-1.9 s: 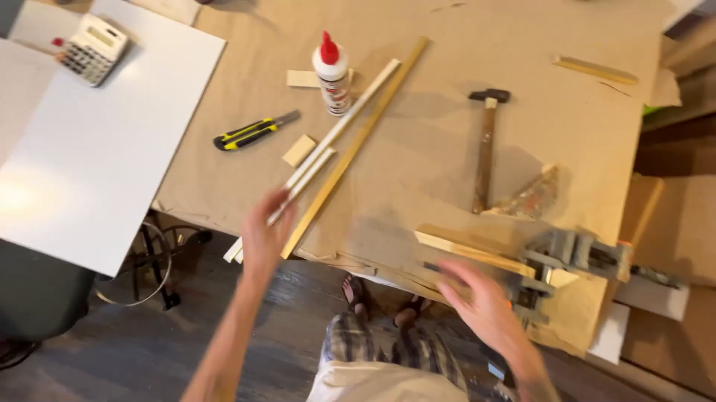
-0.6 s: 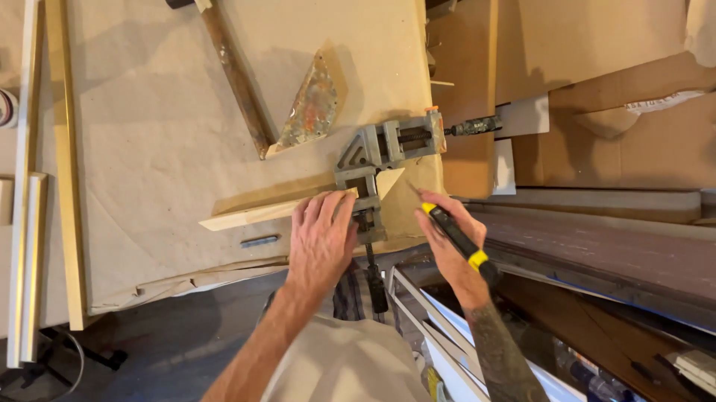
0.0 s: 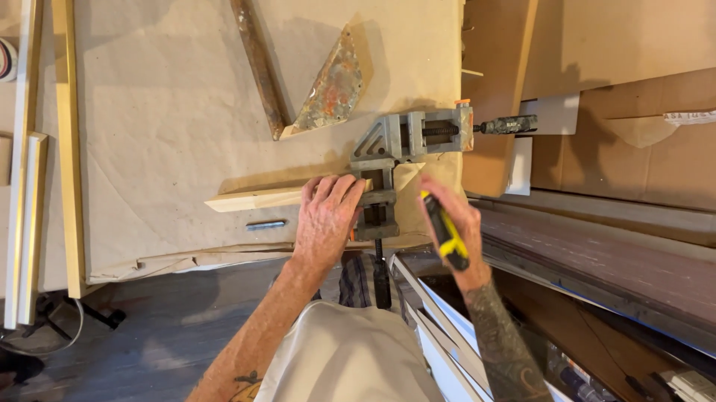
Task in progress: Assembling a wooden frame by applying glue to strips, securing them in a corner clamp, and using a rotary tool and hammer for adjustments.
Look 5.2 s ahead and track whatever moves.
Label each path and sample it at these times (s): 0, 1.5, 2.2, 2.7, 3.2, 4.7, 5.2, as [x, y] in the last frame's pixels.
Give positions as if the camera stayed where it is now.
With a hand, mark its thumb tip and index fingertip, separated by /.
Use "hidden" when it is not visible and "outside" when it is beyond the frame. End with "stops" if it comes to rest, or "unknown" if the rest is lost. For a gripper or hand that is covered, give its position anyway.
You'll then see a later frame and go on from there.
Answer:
yellow and black utility knife: [444, 229] [435, 242] [413, 275] [116, 312] outside outside outside
left hand: [354, 212]/[361, 184] [353, 210]/[360, 186] [331, 295]/[316, 289] outside/[57, 386] outside [14, 335]/outside outside/[22, 336]
right hand: [420, 202]/[419, 189] [404, 223]/[401, 212] [385, 265]/[382, 248] [121, 278]/[131, 294] outside [44, 341]/[57, 328] [50, 325]/[69, 311]

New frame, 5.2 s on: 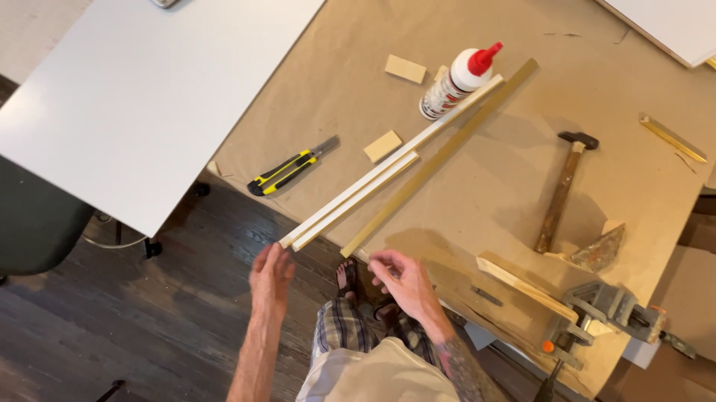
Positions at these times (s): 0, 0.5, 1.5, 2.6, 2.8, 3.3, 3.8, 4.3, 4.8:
short white and gold frame strip: [356, 201] [361, 199] [430, 198] outside outside outside [532, 288] [548, 342] outside
long white and gold frame strip: [394, 160] [397, 157] [398, 156] [398, 156] [398, 156] [381, 174] [448, 261] [462, 284] outside
left hand: [280, 245]/[271, 246] [301, 225]/[285, 215] [417, 277]/[414, 255] [318, 314]/[330, 327] [360, 216]/[355, 203] [360, 198]/[362, 183] [363, 361]/[363, 338] [371, 390]/[369, 370] outside/[626, 398]
right hand: [373, 268]/[372, 263] [331, 232]/[331, 233] [413, 300]/[415, 281] outside outside/[701, 401] outside/[699, 399] [618, 263]/[617, 249] [678, 316]/[664, 289] outside/[680, 390]

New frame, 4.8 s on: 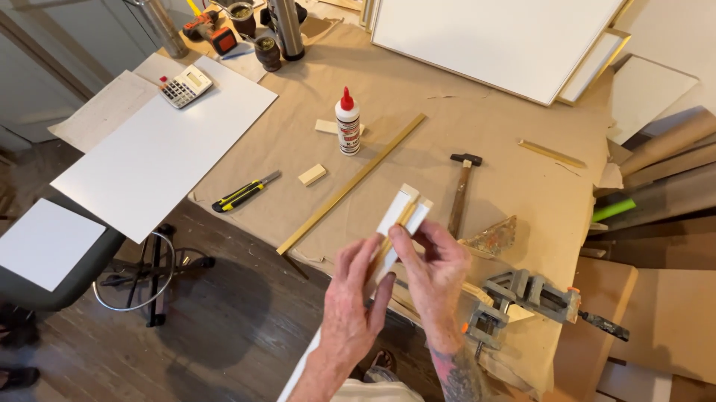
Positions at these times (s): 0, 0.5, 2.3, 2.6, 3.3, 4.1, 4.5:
short white and gold frame strip: [380, 271] [390, 306] [281, 267] [289, 268] [305, 269] [323, 304] [324, 307]
long white and gold frame strip: [339, 304] [339, 338] [256, 257] [261, 261] [272, 269] [271, 313] [271, 314]
white glue bottle with red nozzle: [348, 123] [348, 123] [348, 123] [348, 124] [360, 119] [405, 101] [413, 108]
left hand: [395, 282]/[374, 237] [393, 311]/[388, 281] [277, 280]/[274, 254] unknown
right hand: [395, 230]/[399, 221] [413, 265]/[424, 250] [376, 158]/[340, 163] [365, 122]/[350, 124] [415, 165]/[418, 153] [448, 84]/[433, 86] [447, 90]/[434, 92]

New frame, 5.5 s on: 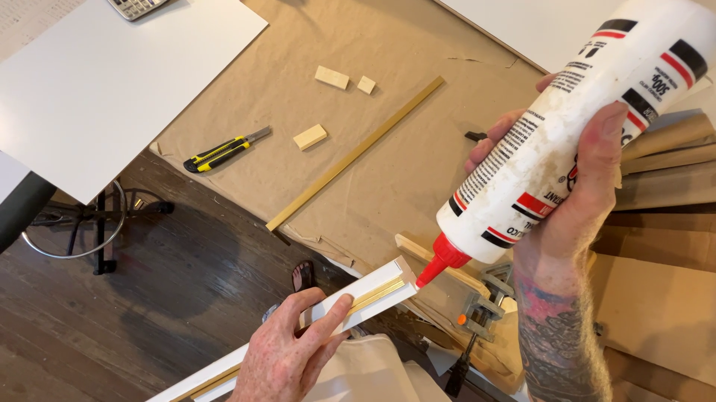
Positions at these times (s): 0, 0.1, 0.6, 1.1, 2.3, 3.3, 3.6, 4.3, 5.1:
short white and gold frame strip: [336, 329] [335, 330] [333, 323] [287, 278] [273, 274] [400, 387] outside outside outside
long white and gold frame strip: [274, 339] [273, 340] [267, 331] [239, 282] [222, 275] [340, 377] [342, 391] outside [338, 399]
white glue bottle with red nozzle: [571, 134] [567, 131] [525, 96] [414, 7] [291, 66] stops
left hand: [338, 330]/[343, 296] [338, 331]/[343, 298] [335, 328]/[337, 294] [285, 287]/[284, 251] [279, 286]/[277, 243] [394, 397]/[411, 357] outside/[415, 369] outside/[423, 377] outside/[426, 377]
right hand: [618, 118]/[543, 96] [613, 115]/[540, 93] [572, 78]/[511, 63] outside [371, 173]/[330, 158] outside/[531, 394] [568, 389]/[519, 367] [565, 372]/[514, 350] outside

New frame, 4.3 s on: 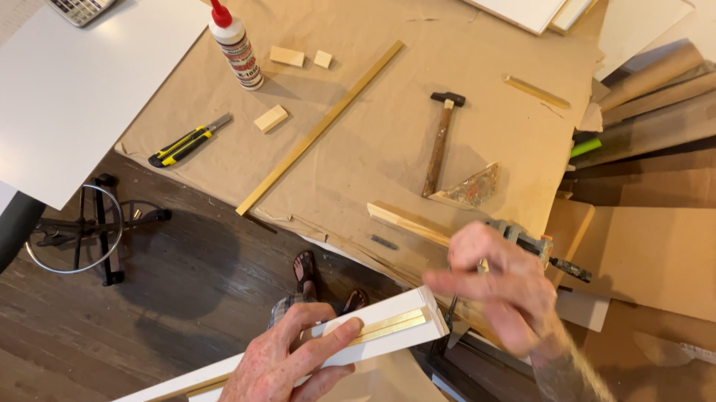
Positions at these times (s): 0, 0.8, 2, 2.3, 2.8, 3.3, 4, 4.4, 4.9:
short white and gold frame strip: [341, 357] [343, 354] [346, 341] [344, 341] [347, 340] [349, 343] [348, 350] [351, 353] [352, 365]
long white and gold frame strip: [268, 352] [270, 349] [278, 342] [276, 341] [275, 339] [277, 343] [281, 346] [281, 348] [287, 355]
left hand: [348, 362]/[354, 320] [350, 360]/[356, 319] [346, 342]/[349, 310] [343, 342]/[347, 312] [344, 343]/[348, 311] [348, 347]/[352, 312] [349, 352]/[352, 315] [353, 356]/[354, 320] [358, 373]/[362, 330]
right hand: [478, 292]/[430, 278] [593, 381]/[462, 328] [507, 399]/[431, 288] outside/[417, 294] [495, 327]/[448, 281] [521, 377]/[443, 277] [546, 382]/[452, 305] [553, 395]/[452, 305] [573, 367]/[461, 296]

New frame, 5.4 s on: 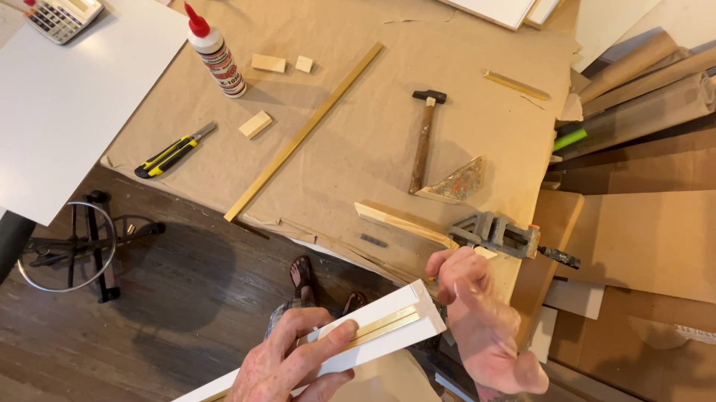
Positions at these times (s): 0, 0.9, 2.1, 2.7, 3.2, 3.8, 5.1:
short white and gold frame strip: [339, 362] [330, 329] [357, 265] [433, 268] [494, 254] [400, 222] [521, 208]
long white and gold frame strip: [280, 352] [332, 279] [359, 204] [411, 138] [517, 169] [517, 147] [596, 117]
left hand: [349, 369]/[351, 327] [332, 321]/[336, 292] [364, 260]/[377, 228] [491, 300]/[511, 309] [532, 296]/[554, 291] [419, 234]/[427, 232] [445, 189]/[458, 132]
right hand: [542, 369]/[443, 290] [440, 201]/[439, 184] [455, 201]/[462, 146] [468, 244]/[460, 164] [527, 205]/[525, 160] [509, 163]/[542, 136] [496, 252]/[475, 194]

